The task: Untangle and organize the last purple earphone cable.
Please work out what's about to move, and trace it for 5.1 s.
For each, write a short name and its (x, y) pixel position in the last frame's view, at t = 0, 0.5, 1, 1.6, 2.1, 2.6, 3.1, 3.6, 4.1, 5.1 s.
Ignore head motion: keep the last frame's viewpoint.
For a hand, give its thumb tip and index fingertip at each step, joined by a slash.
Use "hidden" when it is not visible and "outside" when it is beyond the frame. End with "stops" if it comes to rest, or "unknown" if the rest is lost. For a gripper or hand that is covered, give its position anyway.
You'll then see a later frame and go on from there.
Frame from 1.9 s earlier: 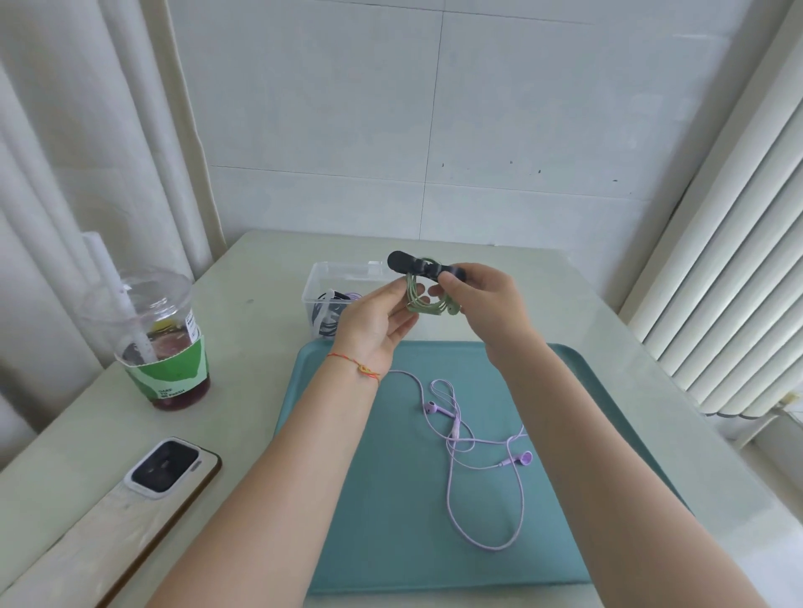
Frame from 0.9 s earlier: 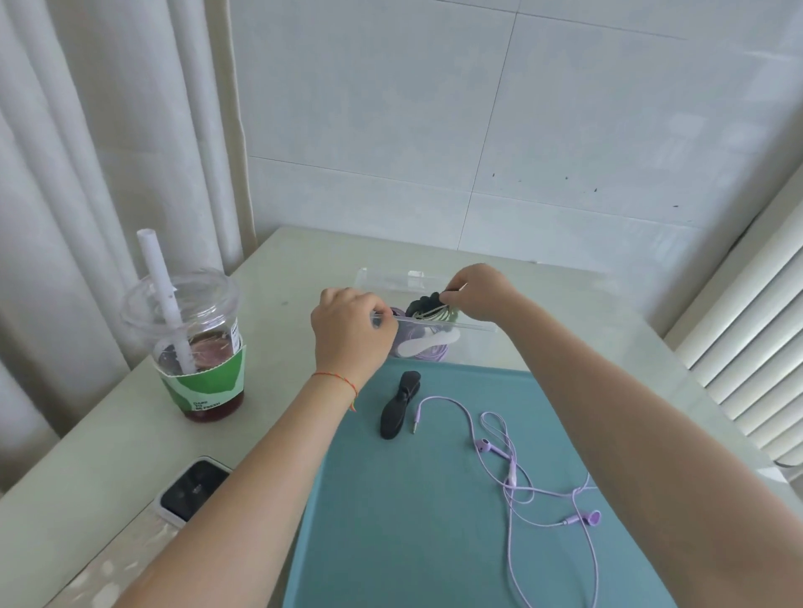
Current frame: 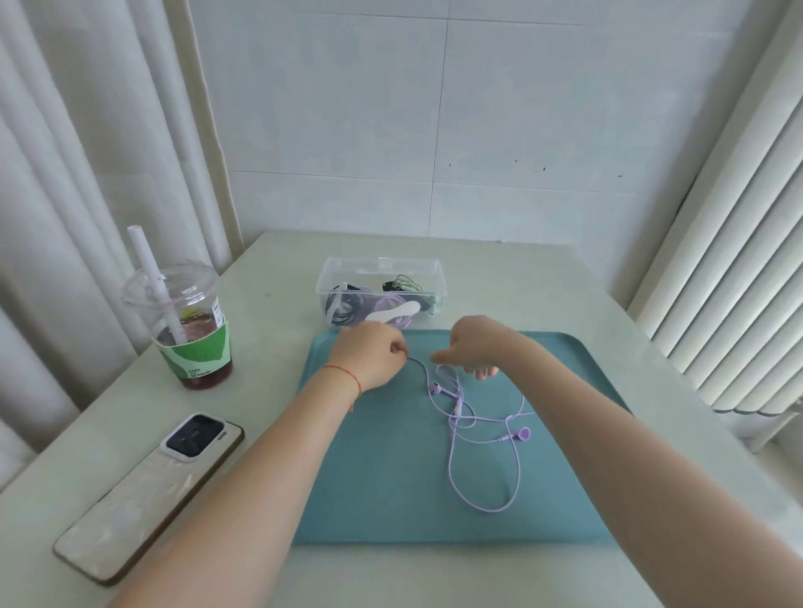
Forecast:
purple earphones: (469, 424) (469, 418) (466, 407) (465, 362) (483, 366) (467, 347) (466, 360) (454, 321) (480, 352) (436, 329)
left hand: (394, 349)/(405, 354) (410, 368)/(435, 342) (433, 379)/(449, 375) (384, 275)/(399, 288) (439, 294)/(447, 256) (383, 286)/(397, 286) (410, 303)/(390, 286) (358, 274)/(360, 300) (463, 314)/(447, 338) (405, 316)/(422, 306)
right hand: (435, 359)/(469, 364) (423, 353)/(450, 363) (458, 385)/(464, 392) (487, 322)/(472, 325) (460, 315)/(471, 338) (467, 314)/(468, 336) (470, 310)/(453, 324) (479, 331)/(473, 336) (464, 336)/(463, 334) (452, 323)/(449, 331)

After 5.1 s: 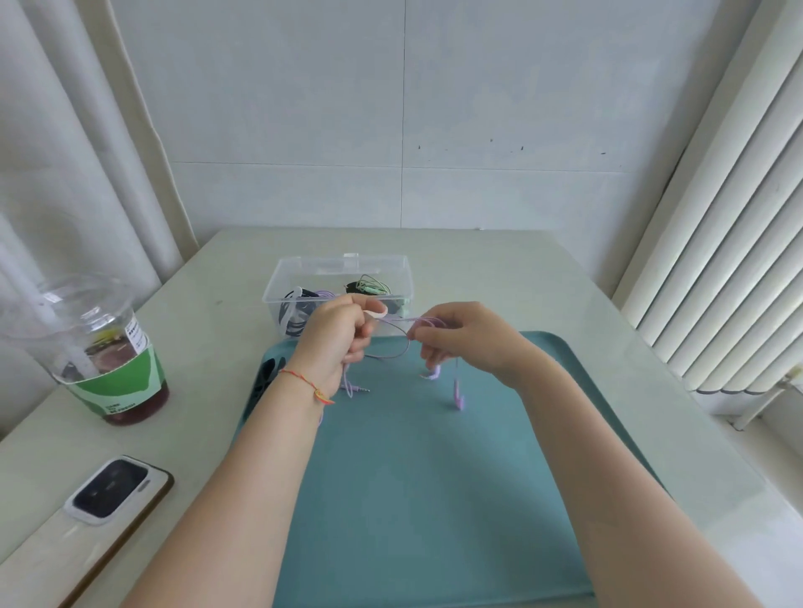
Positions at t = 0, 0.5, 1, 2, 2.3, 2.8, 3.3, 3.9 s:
purple earphones: (401, 338) (410, 339) (400, 326) (410, 338) (412, 339) (406, 310) (400, 316) (421, 336)
left hand: (365, 325)/(383, 313) (403, 319)/(402, 327) (392, 319)/(390, 324) (410, 317)/(418, 327) (407, 315)/(408, 315) (365, 310)/(352, 320) (395, 301)/(396, 304) (393, 308)/(383, 319)
right hand: (417, 333)/(415, 341) (425, 299)/(424, 331) (469, 280)/(457, 285) (432, 286)/(422, 312) (399, 323)/(409, 323) (496, 275)/(486, 269) (419, 305)/(417, 322) (431, 333)/(424, 326)

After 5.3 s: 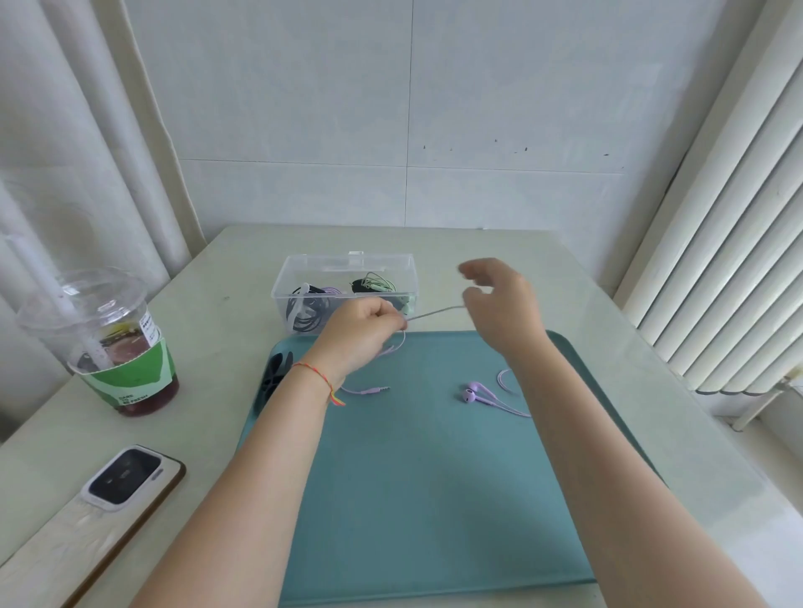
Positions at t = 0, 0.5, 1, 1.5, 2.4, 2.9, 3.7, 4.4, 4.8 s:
purple earphones: (433, 316) (433, 308) (424, 305) (420, 311) (478, 393) (474, 385) (485, 390) (385, 314) (417, 322)
left hand: (402, 318)/(405, 327) (380, 306)/(391, 303) (404, 315)/(404, 317) (403, 309)/(400, 318) (415, 312)/(399, 340) (416, 301)/(423, 315) (400, 316)/(424, 316) (374, 277)/(402, 280) (421, 301)/(425, 342)
right hand: (475, 291)/(456, 269) (491, 301)/(482, 299) (444, 290)/(438, 292) (440, 303)/(418, 269) (421, 310)/(401, 264) (449, 283)/(433, 296) (413, 316)/(421, 332) (400, 356)/(395, 377) (423, 294)/(435, 307)

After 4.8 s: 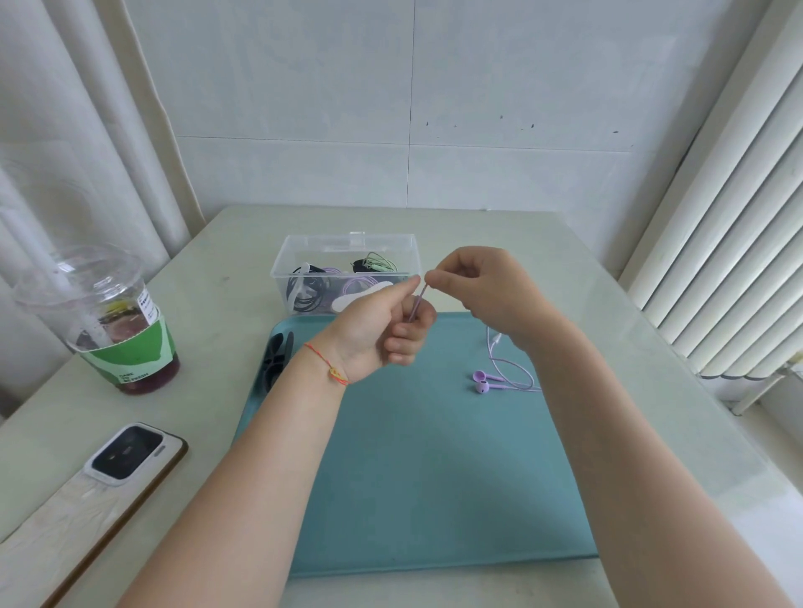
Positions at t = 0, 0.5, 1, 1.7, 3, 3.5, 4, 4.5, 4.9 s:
purple earphones: (419, 301) (394, 290) (424, 299) (398, 301) (422, 311) (369, 284) (424, 304) (420, 336) (403, 297)
left hand: (423, 280)/(428, 321) (382, 245)/(417, 244) (422, 277)/(438, 319) (394, 254)/(421, 260) (405, 292)/(388, 310) (352, 240)/(388, 240) (421, 305)/(398, 327) (437, 323)/(419, 349) (393, 253)/(422, 255)
right hand: (426, 273)/(438, 286) (416, 312)/(413, 332) (440, 267)/(438, 286) (417, 318)/(408, 336) (448, 306)/(428, 267) (411, 332)/(410, 353) (460, 275)/(457, 274) (469, 250)/(455, 255) (440, 295)/(428, 316)

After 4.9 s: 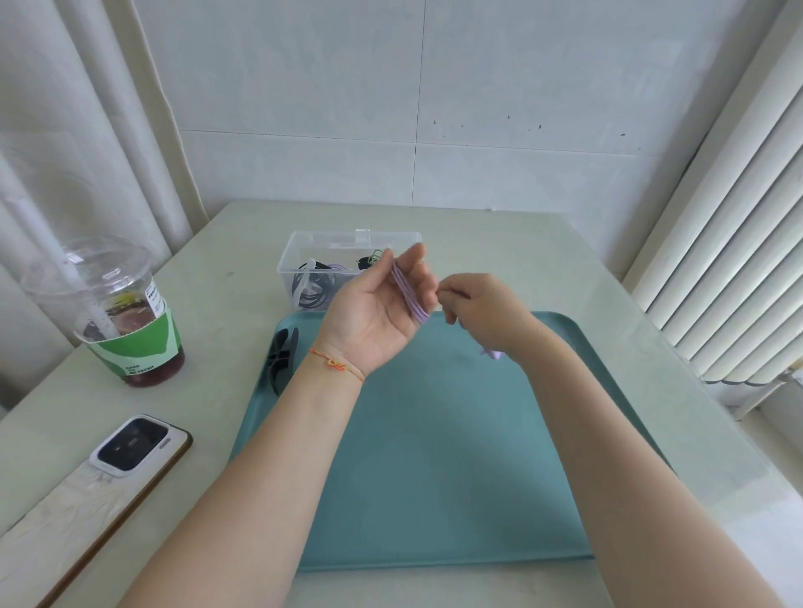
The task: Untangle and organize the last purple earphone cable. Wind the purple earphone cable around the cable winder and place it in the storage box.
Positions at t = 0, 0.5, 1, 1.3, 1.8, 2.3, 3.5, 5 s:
purple earphones: (410, 295) (401, 307) (425, 304) (414, 323) (412, 322) (402, 317) (404, 316) (342, 334)
left hand: (401, 251)/(431, 253) (402, 265)/(429, 280) (422, 263)/(432, 315) (414, 269)/(439, 321) (409, 266)/(416, 328) (398, 268)/(421, 306) (394, 296)/(401, 296) (300, 301)/(312, 310)
right hand: (446, 293)/(434, 314) (428, 311)/(423, 320) (411, 317)/(412, 290) (409, 321)/(415, 309) (414, 323)/(417, 307) (419, 318)/(413, 294) (401, 324)/(404, 290) (346, 313)/(340, 313)

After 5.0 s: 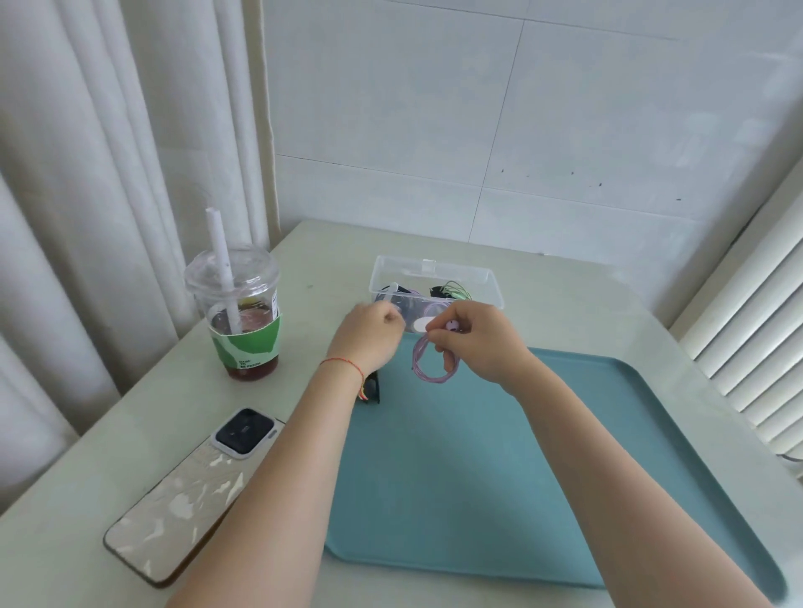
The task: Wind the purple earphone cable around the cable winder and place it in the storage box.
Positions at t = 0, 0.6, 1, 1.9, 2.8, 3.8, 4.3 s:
purple earphones: (434, 355) (462, 345) (507, 325) (487, 348) (492, 348) (473, 341) (468, 329)
black cable winder: (371, 385) (414, 371) (461, 328) (472, 350) (479, 339) (473, 328) (464, 320)
left hand: (391, 320)/(402, 329) (415, 371)/(409, 368) (480, 330)/(476, 321) (482, 317)/(488, 325) (481, 322)/(484, 325) (471, 314)/(470, 316) (452, 303)/(451, 305)
right hand: (439, 336)/(435, 335) (466, 327)/(464, 326) (515, 310)/(512, 309) (488, 331)/(488, 327) (499, 321)/(503, 329) (479, 335)/(480, 330) (488, 329)/(484, 330)

